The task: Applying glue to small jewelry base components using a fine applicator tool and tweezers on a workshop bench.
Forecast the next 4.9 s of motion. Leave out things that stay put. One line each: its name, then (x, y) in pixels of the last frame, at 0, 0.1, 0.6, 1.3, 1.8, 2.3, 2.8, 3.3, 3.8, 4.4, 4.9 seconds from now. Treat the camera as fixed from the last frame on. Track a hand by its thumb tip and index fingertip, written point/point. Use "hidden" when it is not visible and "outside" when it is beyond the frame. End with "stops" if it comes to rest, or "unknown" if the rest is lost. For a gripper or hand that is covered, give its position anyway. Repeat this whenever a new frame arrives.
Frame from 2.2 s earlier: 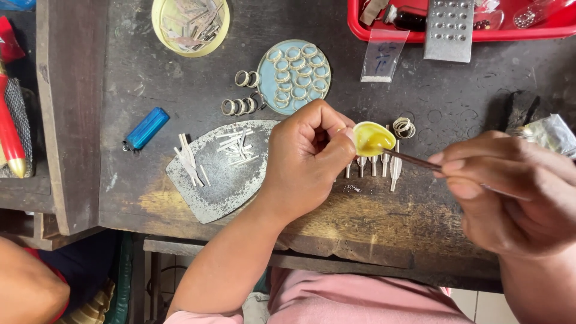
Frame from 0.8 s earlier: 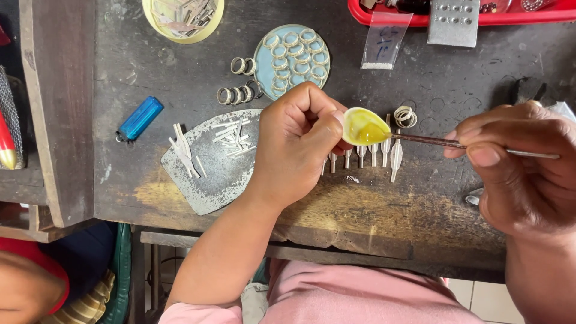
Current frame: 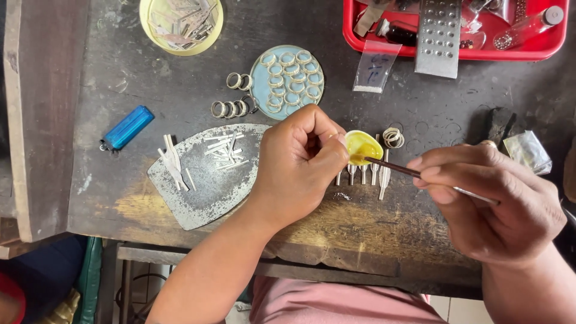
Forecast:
small white plastic glue spoon: (362, 148) (361, 147) (366, 155) (367, 159) (367, 156) (366, 157) (361, 157) (356, 148) (356, 147) (345, 137) (337, 129)
thin brown applicator brush: (427, 177) (439, 177) (451, 176) (454, 173) (440, 181) (449, 173) (451, 174) (456, 174) (431, 183) (406, 184) (408, 182)
left hand: (339, 145)/(331, 155) (339, 145)/(331, 155) (348, 149)/(335, 160) (350, 152)/(337, 163) (349, 150)/(337, 161) (347, 150)/(337, 161) (339, 146)/(329, 156) (333, 142)/(325, 154) (334, 142)/(326, 153) (320, 130)/(314, 145) (308, 122)/(308, 137)
right hand: (440, 175)/(430, 178) (454, 176)/(448, 171) (467, 175)/(455, 168) (468, 178)/(456, 166) (457, 184)/(446, 181) (462, 176)/(454, 168) (467, 180)/(459, 169) (475, 176)/(466, 168) (445, 181)/(440, 182) (417, 192)/(411, 194) (432, 185)/(414, 189)

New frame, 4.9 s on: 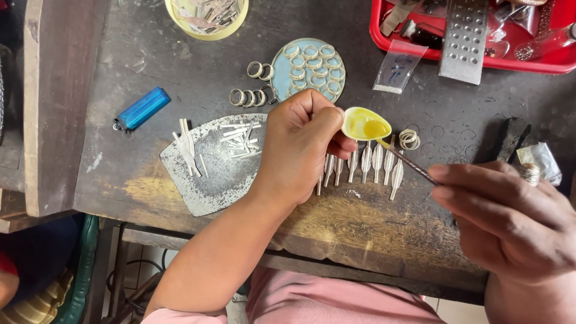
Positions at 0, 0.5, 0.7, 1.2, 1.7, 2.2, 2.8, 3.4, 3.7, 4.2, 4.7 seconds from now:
small white plastic glue spoon: (364, 124) (364, 123) (359, 121) (359, 121) (361, 119) (359, 120) (381, 121) (372, 120) (370, 119) (369, 116) (365, 118)
thin brown applicator brush: (434, 182) (429, 175) (420, 173) (410, 176) (426, 170) (413, 178) (506, 124) (506, 128) (503, 121) (501, 117) (500, 116)
left hand: (335, 115)/(335, 131) (334, 114)/(334, 129) (331, 112)/(331, 127) (330, 111)/(330, 127) (331, 112)/(330, 125) (331, 112)/(333, 125) (367, 120)/(368, 130) (358, 118)/(352, 130) (365, 128)/(353, 103) (366, 128)/(357, 101) (363, 129)/(371, 89)
right hand: (458, 186)/(440, 189) (438, 184)/(421, 183) (450, 192)/(416, 189) (435, 205)/(407, 197) (445, 188)/(421, 187) (417, 212)/(402, 206) (519, 151)/(513, 151) (505, 147)/(497, 146) (499, 141)/(496, 142) stops

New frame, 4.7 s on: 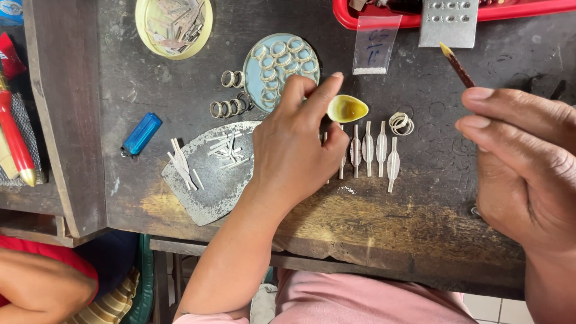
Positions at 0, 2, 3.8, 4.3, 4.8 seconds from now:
left hand: (333, 124)/(336, 79) (342, 246)/(364, 250) outside outside (431, 117)/(443, 101)
right hand: (477, 120)/(471, 123) (472, 153)/(473, 112) outside unknown

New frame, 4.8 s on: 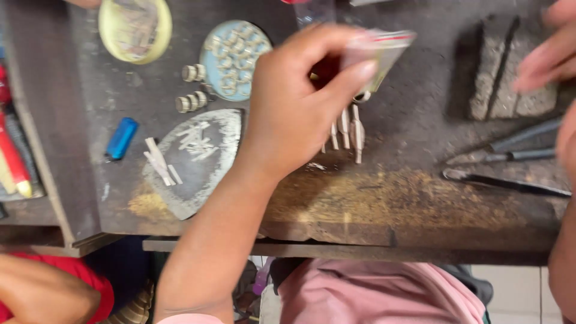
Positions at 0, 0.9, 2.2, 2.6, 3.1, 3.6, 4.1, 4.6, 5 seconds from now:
thin brown applicator brush: hidden (382, 92) (362, 140) (357, 146) (351, 153) (359, 136) (358, 140) (356, 147) (365, 143)
small folded zip bag with yellowish residue: (378, 57) (293, 85) (326, 100) (320, 107) (310, 105) (305, 86) (324, 103) (322, 114) (297, 88)
left hand: (370, 64)/(378, 46) (281, 93)/(305, 76) (321, 119)/(323, 119) (312, 121)/(321, 128) (298, 115)/(298, 137) (299, 107)/(311, 103) (299, 116)/(312, 132) (327, 129)/(320, 133) (303, 106)/(306, 109)
right hand: (575, 40)/(524, 30) (396, 110)/(384, 93) (369, 150)/(355, 154) (365, 164)/(344, 159) (363, 176)/(355, 162) (369, 152)/(359, 148) (369, 150)/(358, 151) (361, 168)/(355, 150) (370, 156)/(354, 148)

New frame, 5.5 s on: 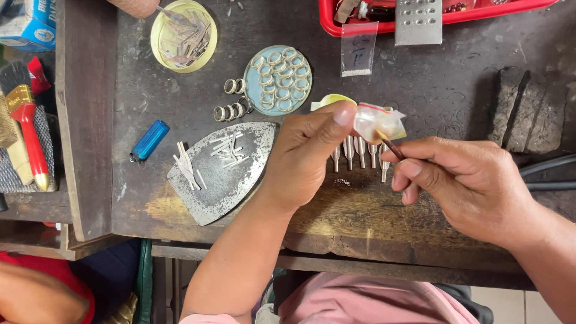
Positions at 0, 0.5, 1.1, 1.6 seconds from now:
small folded zip bag with yellowish residue: (378, 123) (393, 136) (394, 133) (359, 107)
left hand: (352, 119)/(379, 128) (385, 142)/(391, 142) (385, 137)/(378, 148) (354, 114)/(352, 128)
right hand: (408, 166)/(389, 158) (402, 171)/(384, 169) (399, 175)/(394, 173) (407, 168)/(400, 161)

